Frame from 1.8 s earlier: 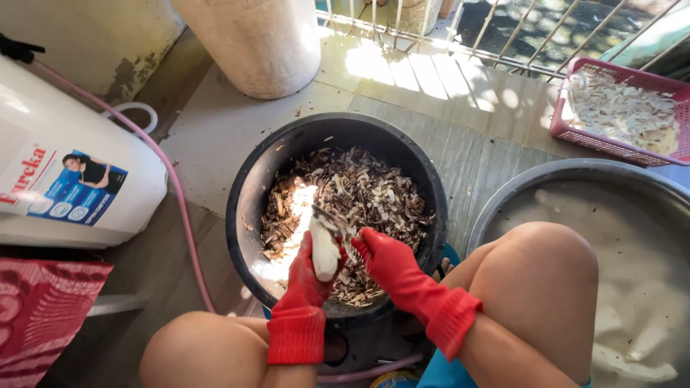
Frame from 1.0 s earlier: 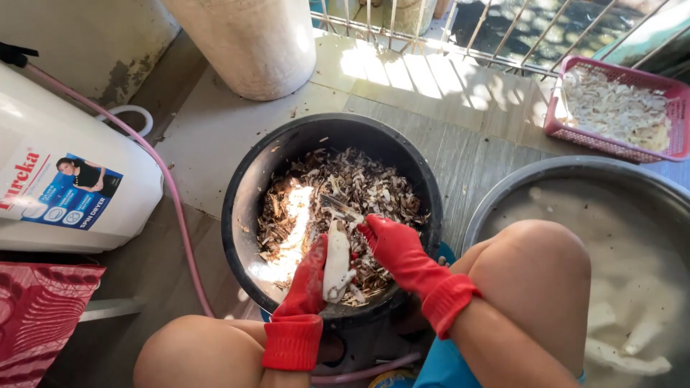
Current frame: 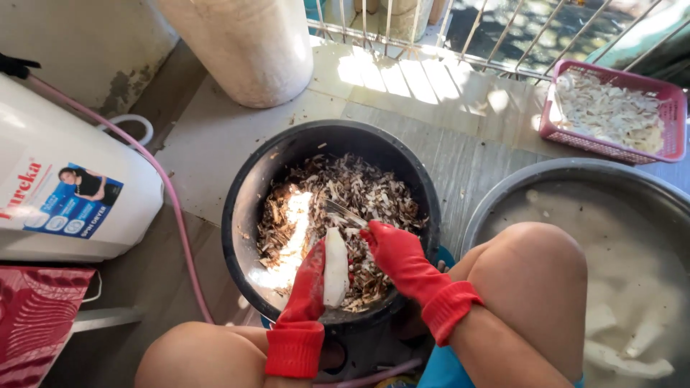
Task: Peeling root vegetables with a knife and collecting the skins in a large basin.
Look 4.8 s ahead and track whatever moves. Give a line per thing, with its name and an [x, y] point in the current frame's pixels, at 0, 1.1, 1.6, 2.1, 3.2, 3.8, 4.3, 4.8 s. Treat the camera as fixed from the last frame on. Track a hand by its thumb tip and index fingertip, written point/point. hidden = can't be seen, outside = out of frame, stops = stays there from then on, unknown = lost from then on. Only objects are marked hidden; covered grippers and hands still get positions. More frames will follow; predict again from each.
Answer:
knife with yellow handle: [351, 218] [322, 264] [319, 248] [337, 227] [353, 231] [351, 209] [346, 221] [336, 234]
peeled white cassava piece: [335, 267] [316, 262] [320, 263] [332, 265] [338, 257] [331, 262] [332, 261] [322, 262]
left hand: [329, 244]/[333, 239] [280, 270]/[273, 266] [302, 238]/[323, 242] [316, 231]/[333, 234] [330, 240]/[340, 231] [344, 254]/[343, 238] [345, 252]/[340, 237] [302, 234]/[325, 232]
right hand: [358, 236]/[368, 236] [338, 272]/[348, 272] [335, 270]/[341, 262] [345, 242]/[357, 245] [358, 247]/[363, 245] [363, 230]/[372, 234] [351, 240]/[362, 247] [346, 253]/[355, 254]

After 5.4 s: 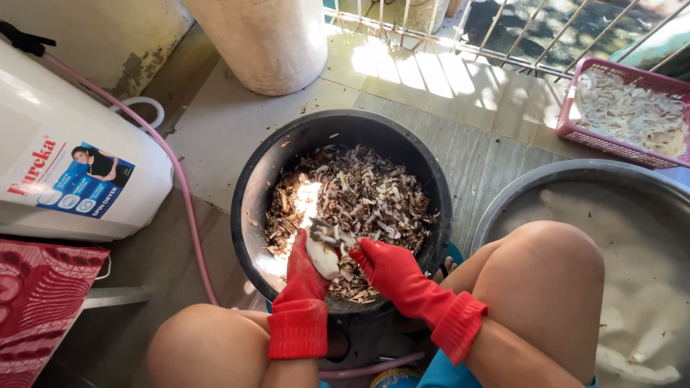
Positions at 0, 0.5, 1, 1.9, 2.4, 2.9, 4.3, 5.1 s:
knife with yellow handle: [339, 237] [332, 250] [334, 245] [338, 249] [354, 212] [355, 216] [327, 256] [323, 251]
peeled white cassava piece: [321, 252] [326, 256] [331, 259] [320, 252] [333, 253] [338, 252] [322, 257] [323, 253]
left hand: [297, 237]/[318, 233] [298, 222]/[311, 234] [309, 231]/[328, 236] [292, 225]/[324, 227] [316, 230]/[350, 233] [319, 224]/[345, 226] [289, 263]/[295, 252] [309, 233]/[324, 231]
right hand: [351, 254]/[362, 254] [346, 260]/[359, 263] [345, 262]/[355, 259] [354, 263]/[366, 264] [364, 235]/[375, 238] [364, 232]/[371, 231] [345, 276]/[354, 273] [340, 268]/[344, 257]

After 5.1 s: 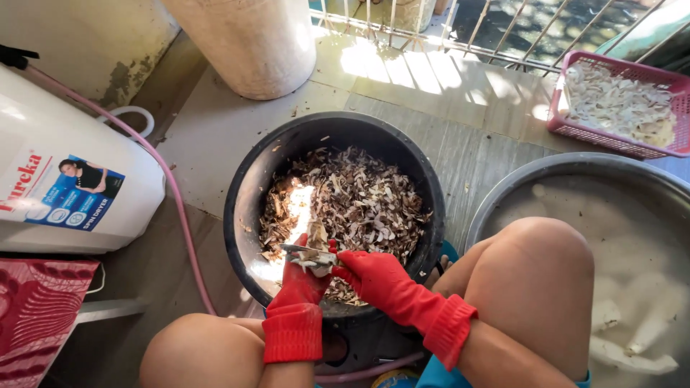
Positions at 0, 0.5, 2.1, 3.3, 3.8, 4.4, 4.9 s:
knife with yellow handle: [317, 254] [329, 233] [325, 255] [334, 241] [335, 226] [318, 250] [335, 216]
left hand: [304, 237]/[318, 234] [302, 238]/[309, 251] [297, 234]/[317, 246] [297, 236]/[322, 237] [295, 235]/[314, 230] [306, 225]/[332, 236] [318, 237]/[334, 234]
right hand: [335, 271]/[338, 260] [339, 259]/[351, 258] [341, 271]/[350, 271] [346, 248]/[359, 250] [347, 243]/[361, 247] [337, 260]/[348, 257] [347, 236]/[354, 233]

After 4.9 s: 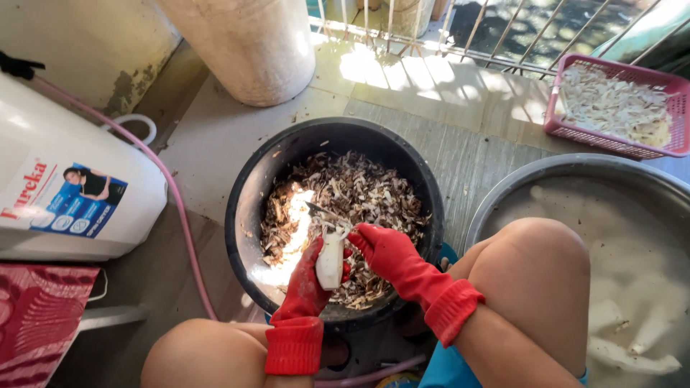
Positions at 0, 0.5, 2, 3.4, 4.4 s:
knife with yellow handle: [335, 219] [349, 219] [346, 211] [346, 217] [360, 240]
peeled white cassava piece: [330, 260] [329, 261] [329, 251] [330, 254] [338, 220]
left hand: [319, 239]/[335, 237] [319, 244]/[328, 233] [346, 265]/[329, 224] [344, 262]/[329, 225] [355, 256]/[357, 251]
right hand: [348, 238]/[354, 235] [358, 230]/[368, 237] [359, 227]/[371, 238] [361, 233]/[366, 235] [355, 246]/[361, 251]

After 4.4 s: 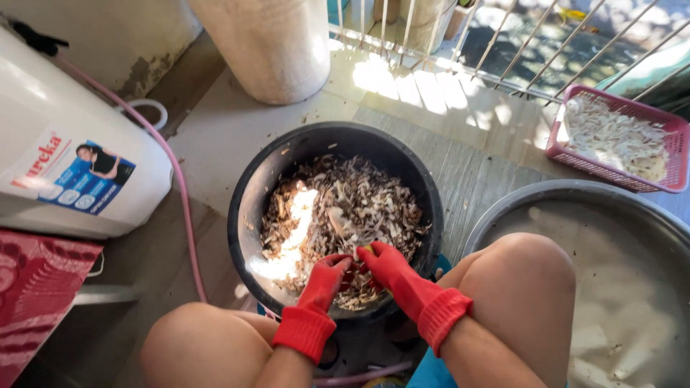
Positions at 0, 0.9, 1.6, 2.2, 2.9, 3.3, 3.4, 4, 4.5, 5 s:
knife with yellow handle: [358, 244] [377, 210] [371, 190] [383, 197] [343, 215] [343, 222] [359, 208] [369, 213] [324, 244] [323, 194]
peeled white cassava piece: [339, 222] [323, 217] [342, 241] [336, 230] [328, 249] [330, 260] [329, 257] [331, 253] [321, 241] [343, 257]
left hand: [352, 259]/[354, 254] [338, 218]/[326, 219] [320, 246]/[318, 239] [338, 228]/[339, 239] [338, 230]/[340, 223] [340, 254]/[341, 238] [342, 258]/[341, 239] [346, 259]/[331, 236] [308, 228]/[324, 228] [344, 238]/[349, 231]
right hand: [353, 248]/[358, 255] [394, 245]/[402, 217] [385, 226]/[392, 215] [400, 233]/[409, 208] [359, 234]/[366, 216] [354, 241]/[362, 231] [360, 232]/[369, 228] [365, 233]/[371, 227] [343, 254]/[346, 236] [353, 218]/[364, 213]

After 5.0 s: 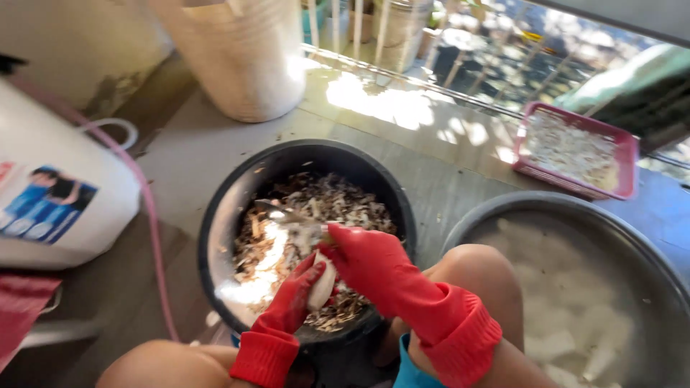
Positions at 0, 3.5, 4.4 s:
knife with yellow handle: [299, 220] hidden [436, 251]
left hand: [322, 261]/[328, 254] [313, 224]/[306, 220] [296, 268]/[302, 237]

